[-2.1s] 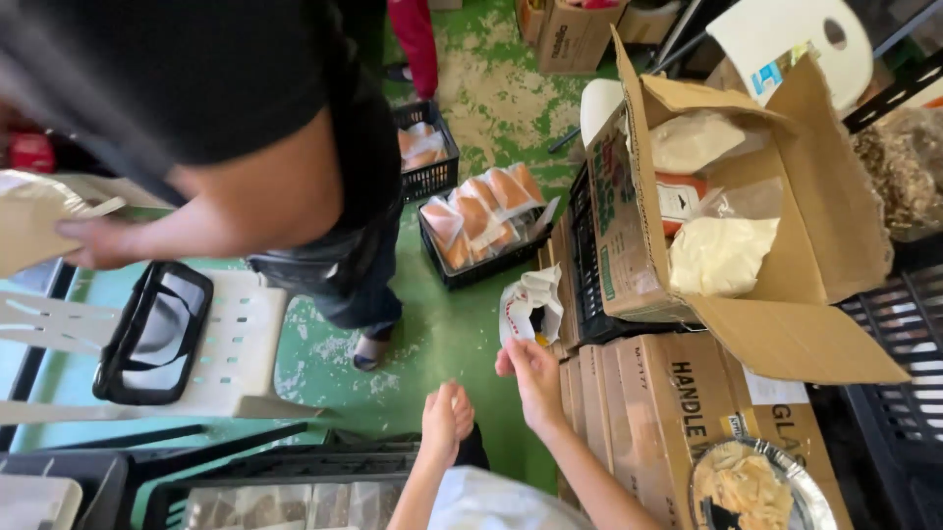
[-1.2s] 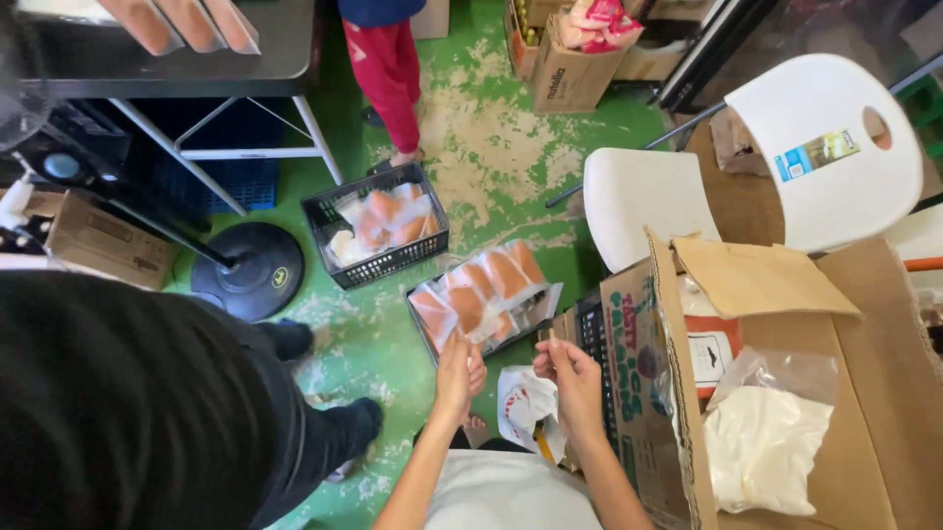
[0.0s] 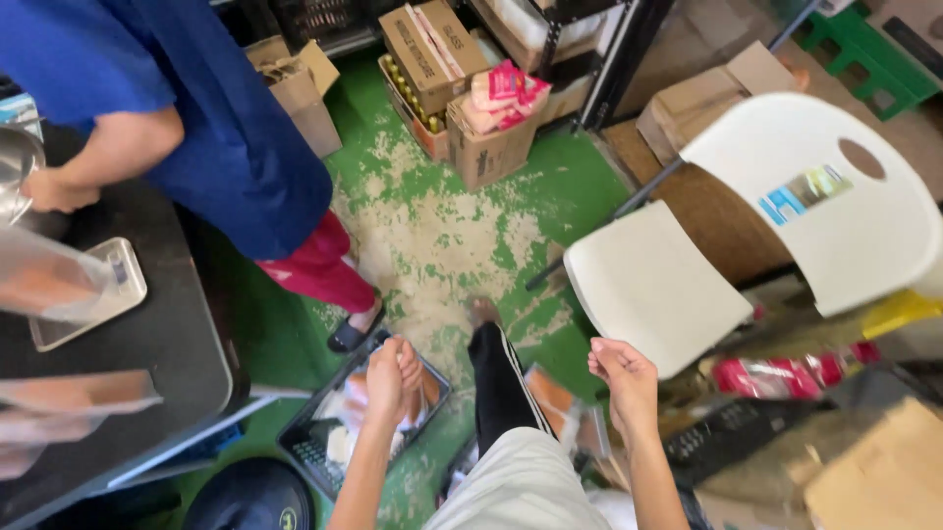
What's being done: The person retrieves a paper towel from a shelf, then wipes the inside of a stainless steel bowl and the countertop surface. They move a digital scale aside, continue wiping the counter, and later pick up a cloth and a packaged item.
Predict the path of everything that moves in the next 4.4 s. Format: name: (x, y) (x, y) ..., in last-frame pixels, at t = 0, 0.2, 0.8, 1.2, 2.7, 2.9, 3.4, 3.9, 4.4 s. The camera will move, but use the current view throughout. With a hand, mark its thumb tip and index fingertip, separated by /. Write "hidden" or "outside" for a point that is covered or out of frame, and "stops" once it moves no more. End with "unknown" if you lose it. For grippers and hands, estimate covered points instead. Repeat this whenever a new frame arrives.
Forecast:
left hand: (403, 339)/(400, 368) (421, 204)/(421, 223) (383, 74)/(387, 87) outside/(355, 17) outside/(203, 0) outside outside outside outside
right hand: (596, 346)/(591, 342) (583, 226)/(580, 225) (510, 49)/(503, 56) (350, 10)/(345, 26) outside outside outside outside outside

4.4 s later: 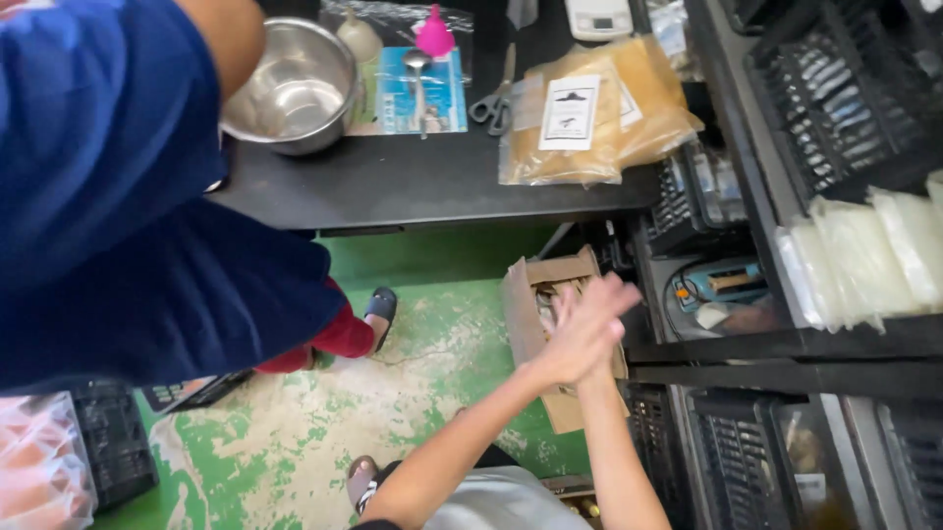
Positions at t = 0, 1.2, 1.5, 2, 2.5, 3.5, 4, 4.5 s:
left hand: (612, 309)/(626, 283) outside outside outside outside outside outside outside
right hand: (600, 296)/(577, 279) outside outside outside outside outside outside outside

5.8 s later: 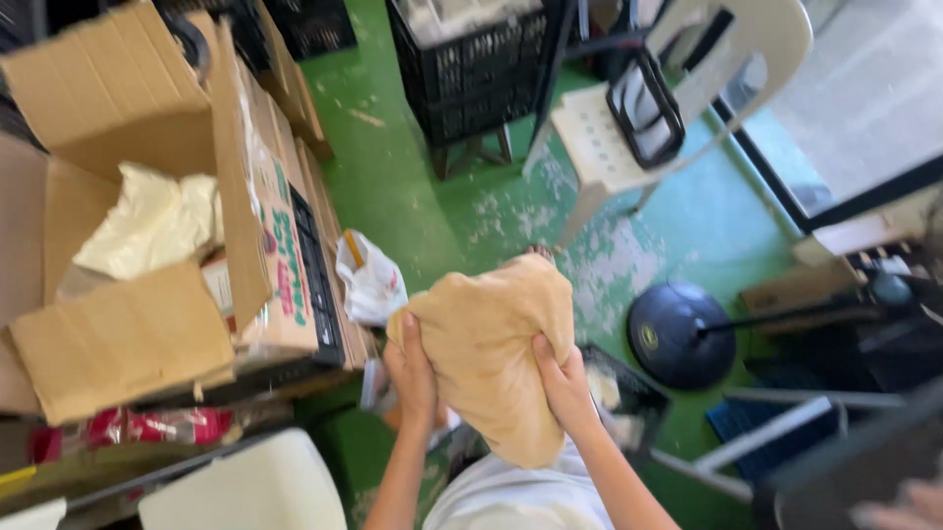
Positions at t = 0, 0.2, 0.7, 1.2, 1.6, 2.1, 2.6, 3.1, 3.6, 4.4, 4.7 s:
tan cloth: (486, 350) (510, 223) (522, 14) outside outside outside outside outside outside outside outside
left hand: (404, 308)/(429, 313) (436, 190)/(456, 201) (457, 14)/(465, 27) outside outside outside outside outside outside outside outside
right hand: (539, 331)/(527, 330) (555, 207)/(543, 220) outside/(551, 15) outside outside outside outside outside outside outside outside

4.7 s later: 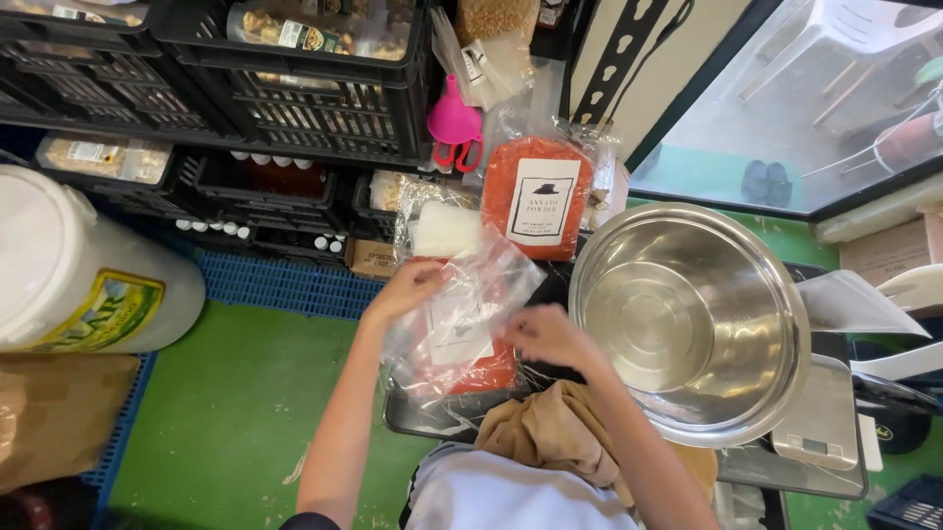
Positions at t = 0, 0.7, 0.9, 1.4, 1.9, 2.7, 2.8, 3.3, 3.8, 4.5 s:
bunch of clear empty plastic bags: (464, 309) (487, 301) (504, 299) (497, 259) (499, 273) (481, 269) (478, 265) (469, 165) (530, 66) (544, 89)
left hand: (450, 272)/(451, 268) (460, 292)/(446, 291) (475, 294)/(479, 269) (466, 261)/(458, 233) (491, 288)/(486, 234) (474, 257)/(462, 245) (478, 263)/(460, 253) (448, 187)/(448, 155) (518, 58)/(534, 40) (485, 130)/(507, 114)
right hand: (504, 324)/(506, 332) (531, 250)/(528, 247) (545, 232)/(536, 206) (539, 270)/(514, 248) (525, 285)/(527, 246) (493, 288)/(495, 259) (493, 287)/(487, 260) (503, 268)/(501, 239) (555, 319)/(538, 307) (653, 385)/(636, 371)

